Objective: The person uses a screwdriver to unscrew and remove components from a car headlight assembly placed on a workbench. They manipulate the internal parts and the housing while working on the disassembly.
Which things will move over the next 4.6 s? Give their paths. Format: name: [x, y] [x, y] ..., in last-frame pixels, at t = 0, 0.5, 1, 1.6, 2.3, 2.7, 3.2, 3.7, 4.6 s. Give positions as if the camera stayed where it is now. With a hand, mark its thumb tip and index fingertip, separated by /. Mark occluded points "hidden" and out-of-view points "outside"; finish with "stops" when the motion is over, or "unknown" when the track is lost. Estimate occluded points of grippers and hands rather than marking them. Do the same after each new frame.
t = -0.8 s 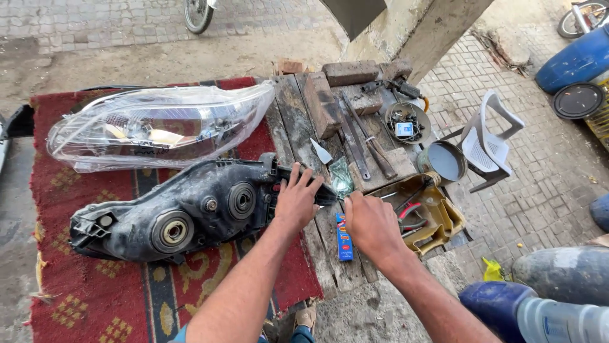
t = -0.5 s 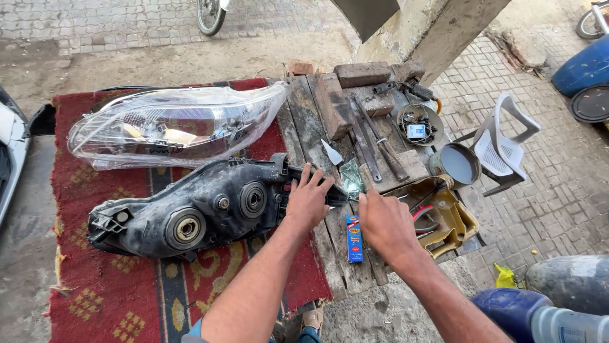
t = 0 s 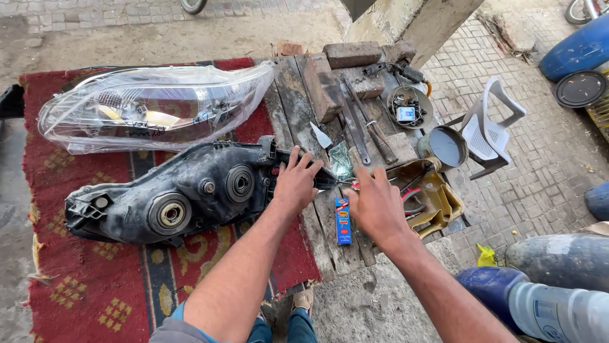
small red-handled screwdriver: [354, 184] [361, 187] [342, 175] [342, 169] [342, 172] [343, 171] [335, 159] [344, 177] [334, 175]
left hand: [316, 190]/[320, 164] [318, 190]/[321, 163] [317, 189]/[320, 162] [316, 190]/[320, 163] [316, 190]/[321, 163] [317, 192]/[320, 163] [317, 190]/[321, 162] [316, 182]/[313, 153] [235, 185]/[227, 145]
right hand: [348, 192]/[353, 175] [369, 203]/[368, 200] [335, 181]/[339, 190] [336, 179]/[343, 185] [336, 182]/[340, 186] [335, 181]/[341, 184] [327, 167]/[327, 165] [333, 179]/[335, 179] [329, 181]/[327, 172]

